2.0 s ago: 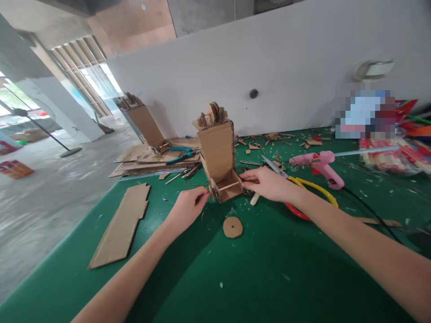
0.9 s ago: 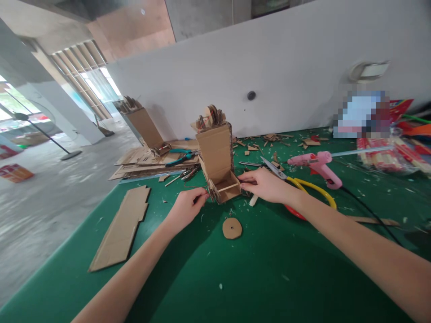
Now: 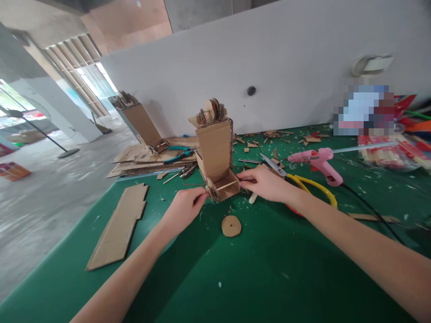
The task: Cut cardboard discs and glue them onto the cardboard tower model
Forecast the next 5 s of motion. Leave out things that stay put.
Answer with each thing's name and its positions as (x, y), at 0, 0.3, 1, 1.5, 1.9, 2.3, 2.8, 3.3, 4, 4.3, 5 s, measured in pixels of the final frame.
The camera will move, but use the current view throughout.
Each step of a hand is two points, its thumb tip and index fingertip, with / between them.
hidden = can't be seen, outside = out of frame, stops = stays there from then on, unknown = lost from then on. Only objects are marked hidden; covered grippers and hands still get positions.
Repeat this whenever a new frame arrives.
left hand: (206, 194)/(202, 206) (207, 194)/(203, 206) (204, 197)/(203, 208) (206, 194)/(203, 209) (208, 190)/(205, 207) (205, 196)/(204, 198) (204, 193)/(204, 203) (200, 194)/(200, 198) (202, 192)/(201, 198) (210, 204)/(208, 180) (201, 195)/(200, 196)
right hand: (239, 185)/(229, 181) (239, 184)/(229, 183) (240, 182)/(233, 183) (238, 183)/(231, 182) (238, 184)/(231, 178) (240, 182)/(233, 181) (240, 185)/(235, 188) (240, 187)/(237, 187) (240, 185)/(235, 189) (237, 187)/(234, 189) (238, 187)/(233, 182)

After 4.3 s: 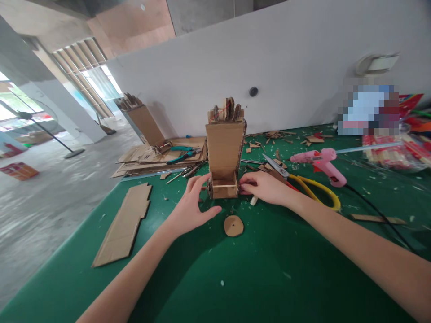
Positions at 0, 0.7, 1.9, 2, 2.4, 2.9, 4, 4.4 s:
cardboard tower model: (225, 150) (218, 154) stops
left hand: (215, 203)/(213, 180) (205, 194)/(205, 195) (217, 198)/(218, 183) (217, 197)/(218, 187) (214, 198)/(215, 190) (216, 199)/(214, 193) (207, 193)/(209, 198) (210, 196)/(211, 200)
right hand: (241, 186)/(238, 189) (242, 187)/(237, 182) (228, 198)/(219, 188) (225, 202)/(216, 194) (225, 204)/(216, 197) (227, 203)/(216, 197) (231, 202)/(218, 196) (230, 201)/(222, 197)

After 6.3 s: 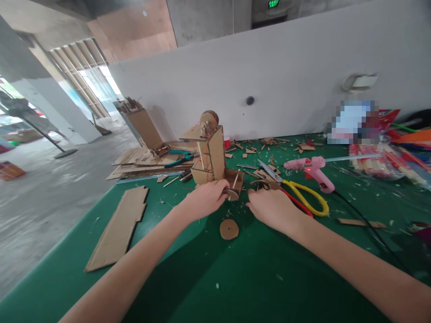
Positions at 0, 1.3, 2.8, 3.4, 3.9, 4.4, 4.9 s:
cardboard tower model: (212, 158) (197, 160) stops
left hand: (225, 194)/(226, 194) (227, 184)/(228, 185) stops
right hand: (250, 202)/(253, 201) (249, 195)/(249, 196) (241, 187)/(234, 193) (240, 189)/(234, 193) (239, 192)/(233, 192) (236, 186)/(232, 192) (236, 189)/(231, 193)

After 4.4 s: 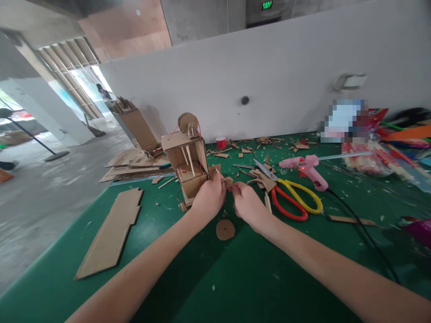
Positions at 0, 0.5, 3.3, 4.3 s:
cardboard tower model: (190, 161) (189, 162) (205, 154) (205, 154)
red and yellow scissors: (285, 189) (285, 189) (280, 185) (287, 175)
thin wooden stick: (166, 182) (166, 182) (211, 177) (209, 175)
thin metal rod tool: (231, 187) (231, 187) (252, 194) (252, 194)
left hand: (223, 183)/(223, 184) (223, 183)/(222, 183) (194, 200)/(194, 206) (200, 197)/(204, 203)
right hand: (232, 186)/(228, 192) (232, 189)/(227, 193) (288, 190)/(291, 194) (268, 179)/(274, 189)

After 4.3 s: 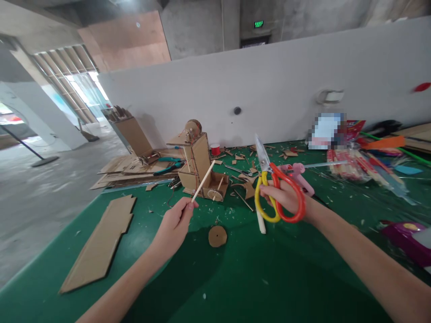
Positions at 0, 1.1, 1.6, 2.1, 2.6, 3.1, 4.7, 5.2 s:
red and yellow scissors: (273, 182) (246, 205) (250, 206) (248, 205) (248, 205) (252, 207) (263, 184) (266, 188)
thin wooden stick: (203, 182) (210, 187) (211, 189) (210, 192) (210, 193) (213, 196) hidden (171, 159)
left hand: (192, 204)/(196, 210) (199, 211)/(203, 218) (200, 214)/(205, 222) (199, 216)/(203, 223) (198, 216)/(204, 225) (202, 221)/(205, 229) unknown
right hand: (257, 186)/(263, 195) (244, 221)/(257, 217) (248, 223)/(256, 224) (247, 224)/(258, 223) (246, 227)/(257, 217) (247, 221)/(264, 221) (251, 193)/(265, 199) (265, 189)/(277, 192)

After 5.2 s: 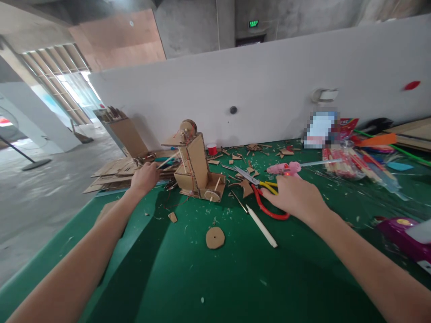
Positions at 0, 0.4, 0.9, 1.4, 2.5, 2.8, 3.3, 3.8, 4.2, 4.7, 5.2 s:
teal-handled cutting pliers: (164, 162) (90, 159) (226, 220) (241, 217) (238, 217) (238, 218) (247, 201) (251, 198) (250, 200) (248, 201) (246, 200)
thin wooden stick: (166, 161) (79, 154) (221, 211) (222, 197) (218, 206) (219, 206) (229, 184) (230, 180) (229, 180) stops
left hand: (161, 170)/(159, 170) (107, 173)/(108, 185) (230, 250)/(230, 258) (211, 226)/(218, 227) (197, 230)/(195, 246) (194, 229)/(193, 247) (206, 198)/(208, 211) (208, 191)/(212, 202) (207, 192)/(209, 204) (206, 194)/(205, 209) (199, 196)/(200, 209)
right hand: (262, 189)/(274, 192) (246, 189)/(241, 180) (211, 235)/(210, 206) (237, 213)/(220, 206) (234, 221)/(226, 221) (233, 223)/(226, 222) (243, 197)/(229, 193) (247, 193)/(233, 190) (244, 196)/(232, 192) (242, 195)/(232, 197) (240, 197)/(233, 204)

